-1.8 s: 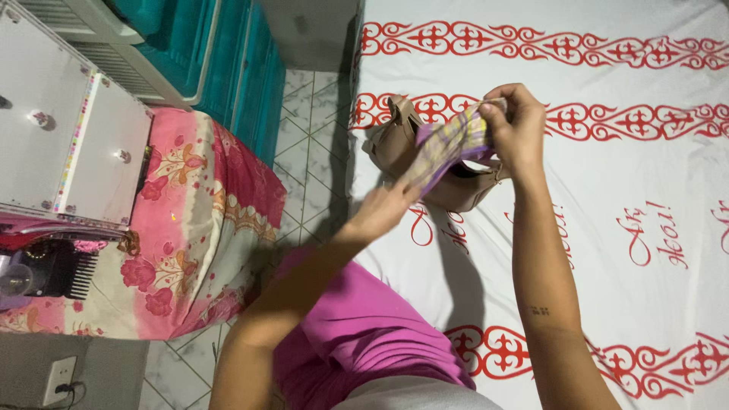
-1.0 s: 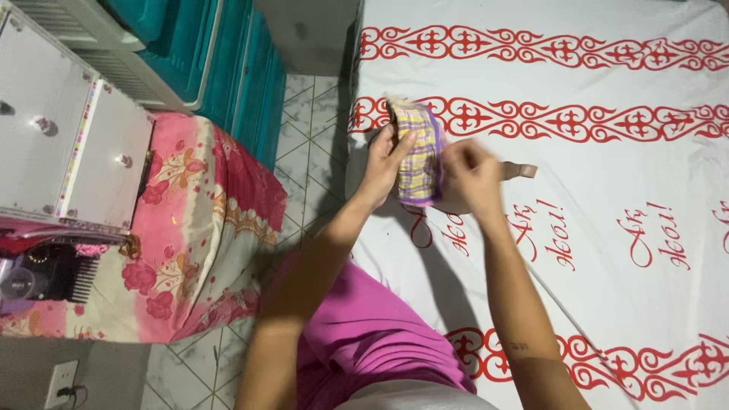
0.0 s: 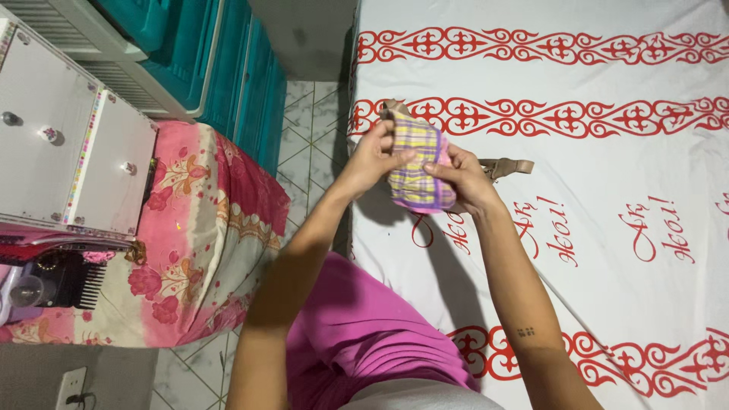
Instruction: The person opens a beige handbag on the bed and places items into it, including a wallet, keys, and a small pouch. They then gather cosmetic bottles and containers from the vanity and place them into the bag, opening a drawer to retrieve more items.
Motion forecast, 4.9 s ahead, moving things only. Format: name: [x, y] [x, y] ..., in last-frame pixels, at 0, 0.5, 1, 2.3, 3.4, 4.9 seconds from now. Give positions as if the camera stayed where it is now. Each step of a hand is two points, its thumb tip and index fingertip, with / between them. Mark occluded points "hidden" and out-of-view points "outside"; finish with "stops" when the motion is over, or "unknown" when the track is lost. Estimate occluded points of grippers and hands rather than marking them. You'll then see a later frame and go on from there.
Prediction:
beige handbag: [447, 180] [447, 180] [447, 180] [427, 182] [430, 190] [521, 300]
yellow and purple plaid cloth: [419, 163] [420, 160] [419, 139] [425, 182] hidden hidden
left hand: [408, 149]/[408, 131] [415, 154]/[414, 136] [408, 148]/[409, 130] [398, 162]/[396, 151] [410, 162]/[403, 149] outside
right hand: [426, 167]/[422, 147] [442, 148]/[442, 139] [474, 135]/[442, 127] [444, 194]/[443, 181] [494, 201]/[494, 201] [34, 264]/outside

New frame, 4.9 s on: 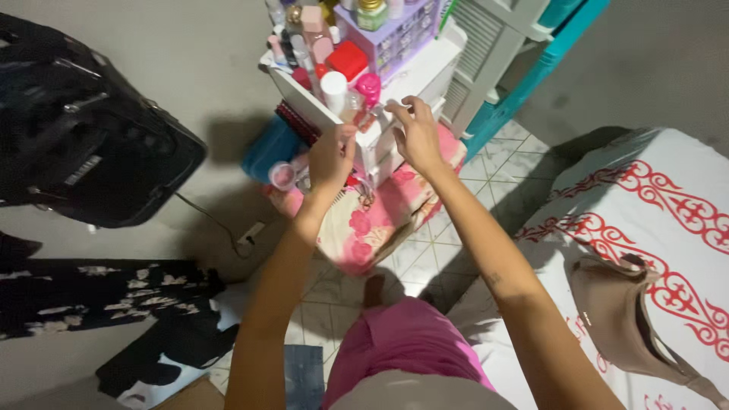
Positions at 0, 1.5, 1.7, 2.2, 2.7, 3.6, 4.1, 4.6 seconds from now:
beige handbag: [621, 319] [621, 319] [621, 319] outside outside outside outside outside
small reddish perfume bottle with silver cap: [367, 118] [649, 274] outside outside outside outside hidden hidden
left hand: [354, 136]/[351, 128] [624, 282]/[639, 265] outside outside outside/[634, 409] [620, 393]/[637, 398] outside outside
right hand: [396, 131]/[388, 108] [648, 275]/[647, 273] outside outside outside outside outside outside

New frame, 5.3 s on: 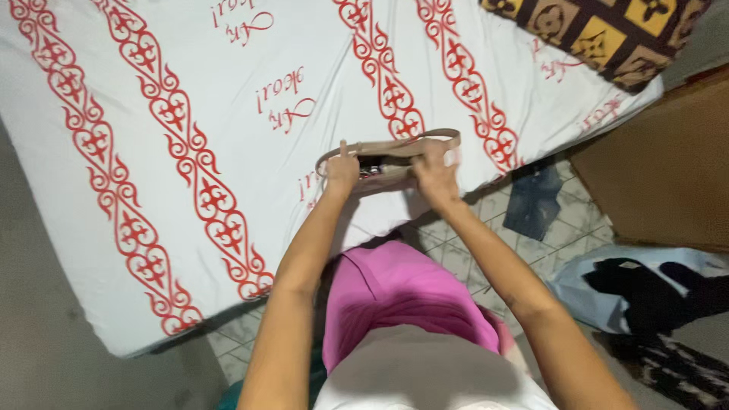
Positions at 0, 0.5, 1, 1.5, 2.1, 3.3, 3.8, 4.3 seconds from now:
beige handbag: [385, 169] [387, 169] [400, 187] [376, 205] [376, 205] [376, 205] [389, 201] [391, 201]
small clear cosmetic bottle: hidden hidden hidden hidden hidden [525, 368] [411, 213] hidden
left hand: [356, 173]/[351, 163] [367, 190]/[357, 155] [374, 167]/[378, 147] outside outside [487, 301]/[491, 286] [369, 191]/[370, 184] [381, 225]/[380, 192]
right hand: [422, 182]/[419, 166] [405, 174]/[415, 131] [419, 218]/[443, 186] outside outside [511, 364]/[543, 367] [402, 222]/[417, 210] [394, 219]/[391, 204]

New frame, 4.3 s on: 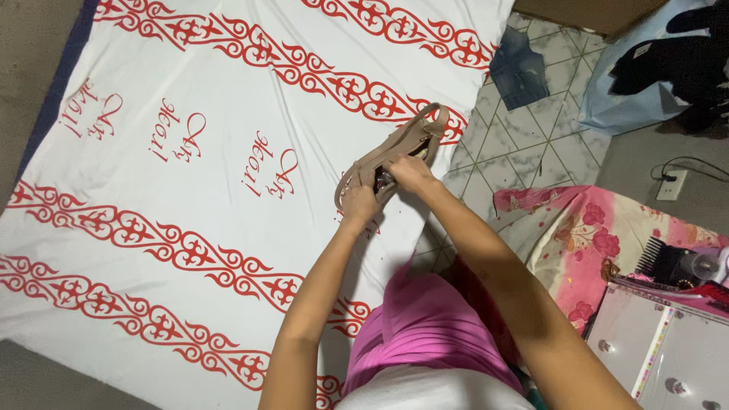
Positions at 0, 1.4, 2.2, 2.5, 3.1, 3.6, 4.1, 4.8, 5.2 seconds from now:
beige handbag: [385, 165] [363, 154] [363, 154] [363, 154] [363, 154] [363, 154] [363, 154] [390, 157] [401, 155]
pink and white mini fan: outside outside hidden hidden hidden outside [598, 183] [415, 145] [408, 151]
left hand: [394, 190]/[371, 165] [683, 320]/[704, 314] outside outside [721, 245]/outside outside [593, 206]/[590, 175] [378, 171]/[371, 151] [393, 175]/[383, 151]
right hand: [400, 177]/[387, 167] [706, 333]/outside outside [693, 263]/[698, 259] [702, 282]/[708, 280] outside [613, 194]/[621, 168] [428, 154]/[421, 135] [417, 160]/[412, 147]

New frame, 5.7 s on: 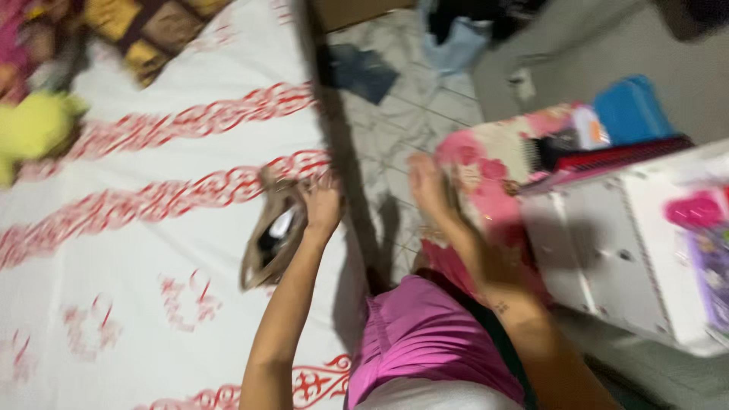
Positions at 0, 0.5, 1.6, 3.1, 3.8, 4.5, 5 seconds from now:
black wide-tooth comb: [533, 154] [533, 154] [512, 148] hidden hidden hidden hidden
left hand: [336, 198]/[337, 180] [524, 169]/[524, 142] [502, 146]/[495, 145] [270, 255]/[264, 252] [407, 179]/[406, 168] outside outside
right hand: [416, 173]/[411, 163] [540, 169]/[553, 153] [519, 162]/[536, 158] [282, 233]/[259, 229] [415, 181]/[409, 171] outside outside

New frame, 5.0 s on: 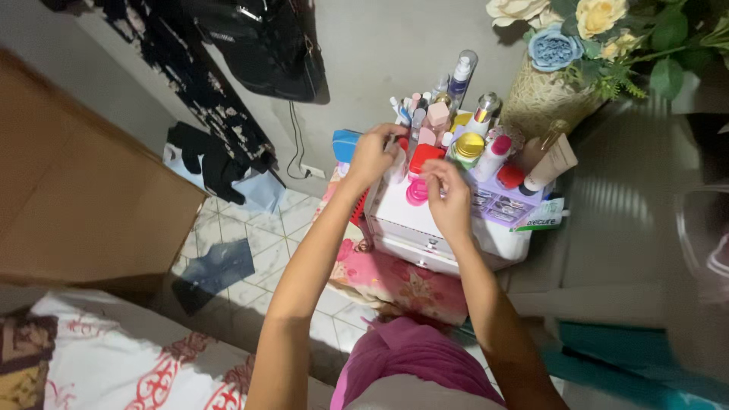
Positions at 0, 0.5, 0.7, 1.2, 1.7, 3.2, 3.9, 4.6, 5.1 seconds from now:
pink bottle with red cap: [402, 143] [387, 154] [380, 159] [356, 176] [200, 349] hidden outside hidden hidden
left hand: [394, 144]/[401, 129] [425, 137]/[422, 136] [426, 125]/[421, 121] [362, 181]/[346, 157] [144, 369]/[140, 364] outside [337, 200]/[323, 177] [431, 127]/[419, 104] [428, 121]/[414, 105]
right hand: [431, 176]/[430, 164] [447, 151]/[445, 138] [437, 162]/[434, 147] [361, 185]/[355, 156] [208, 335]/[195, 323] [233, 361]/[222, 362] [366, 172]/[366, 152] [424, 128]/[427, 102] [426, 129]/[427, 100]

